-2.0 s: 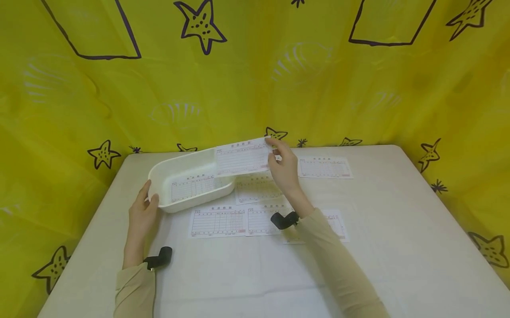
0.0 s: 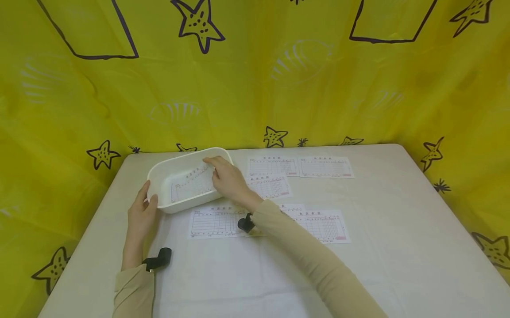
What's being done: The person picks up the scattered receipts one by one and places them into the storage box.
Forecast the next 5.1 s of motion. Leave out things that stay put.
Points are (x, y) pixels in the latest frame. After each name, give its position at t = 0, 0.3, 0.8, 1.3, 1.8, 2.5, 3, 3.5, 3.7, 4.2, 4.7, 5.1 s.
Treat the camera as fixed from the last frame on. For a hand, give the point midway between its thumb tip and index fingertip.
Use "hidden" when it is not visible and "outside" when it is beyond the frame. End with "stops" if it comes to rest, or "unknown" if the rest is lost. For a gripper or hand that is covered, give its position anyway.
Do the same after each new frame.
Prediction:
right hand: (212, 165) (217, 164) (224, 165) (240, 166) (262, 165) (295, 161) (313, 159) (334, 159) (339, 158) (344, 158) (345, 162) (345, 163)

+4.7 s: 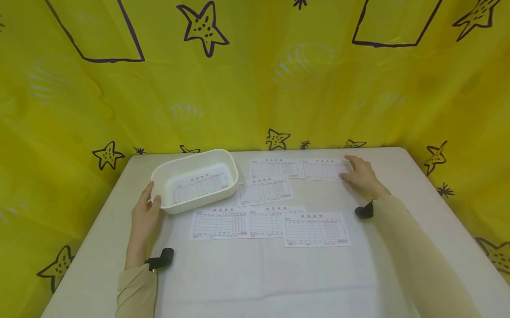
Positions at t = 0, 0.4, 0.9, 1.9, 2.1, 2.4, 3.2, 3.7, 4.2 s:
white receipt with red print: (326, 170) (326, 170) (327, 169) (328, 169) (329, 166) (330, 162) (317, 152) (296, 154) (268, 155)
right hand: (348, 165) (348, 166) (348, 166) (359, 160) (362, 158) (363, 153) (351, 145) (329, 147) (300, 147)

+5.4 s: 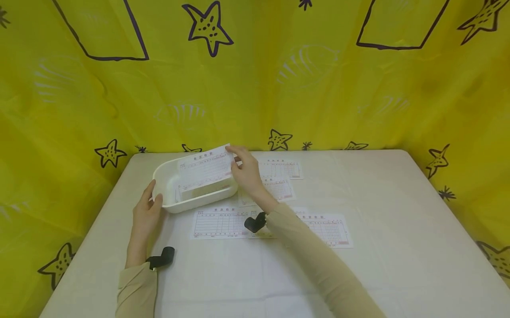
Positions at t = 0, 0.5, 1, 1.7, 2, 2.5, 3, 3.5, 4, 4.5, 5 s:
white receipt with red print: (206, 168) (196, 178) (196, 180) (201, 188) stops
right hand: (233, 155) (219, 162) (214, 165) (222, 165) (225, 165) (235, 170) (260, 177) (281, 189) (307, 203) (326, 214) (338, 221)

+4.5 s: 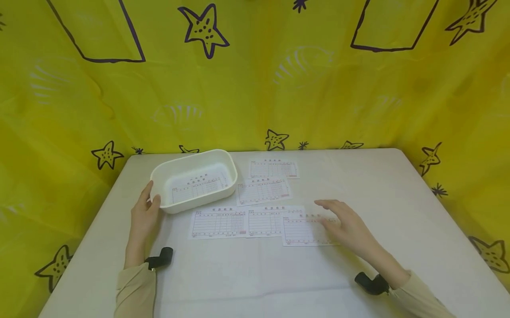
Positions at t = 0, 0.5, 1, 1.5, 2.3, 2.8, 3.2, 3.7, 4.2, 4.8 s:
white receipt with red print: (314, 230) (314, 230) (314, 230) (314, 230) (314, 229) (314, 223) (314, 217) (302, 209) (276, 195) (245, 180)
right hand: (323, 212) (335, 218) (339, 223) (339, 224) (340, 222) (343, 211) (342, 203) (334, 193) (311, 181) (277, 165)

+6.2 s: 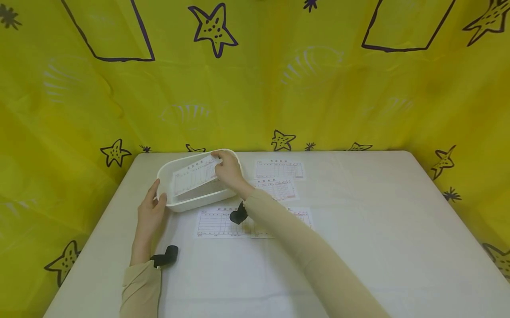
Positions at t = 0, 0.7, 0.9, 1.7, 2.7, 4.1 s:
white receipt with red print: (196, 175) (198, 179) (198, 178) (205, 182) stops
right hand: (219, 160) (218, 157) (220, 156) (226, 157) (249, 168) (289, 203)

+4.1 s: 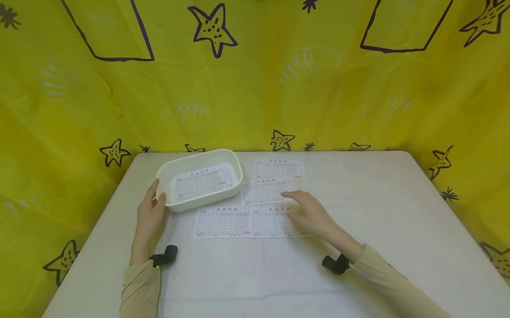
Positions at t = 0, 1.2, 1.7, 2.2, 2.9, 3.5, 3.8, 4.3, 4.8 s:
white receipt with red print: (280, 222) (280, 222) (280, 222) (282, 221) (283, 218) (283, 218) (284, 213) (279, 200) (259, 191)
right hand: (288, 203) (303, 217) (303, 219) (303, 218) (305, 216) (307, 206) (308, 200) (304, 189) (288, 176)

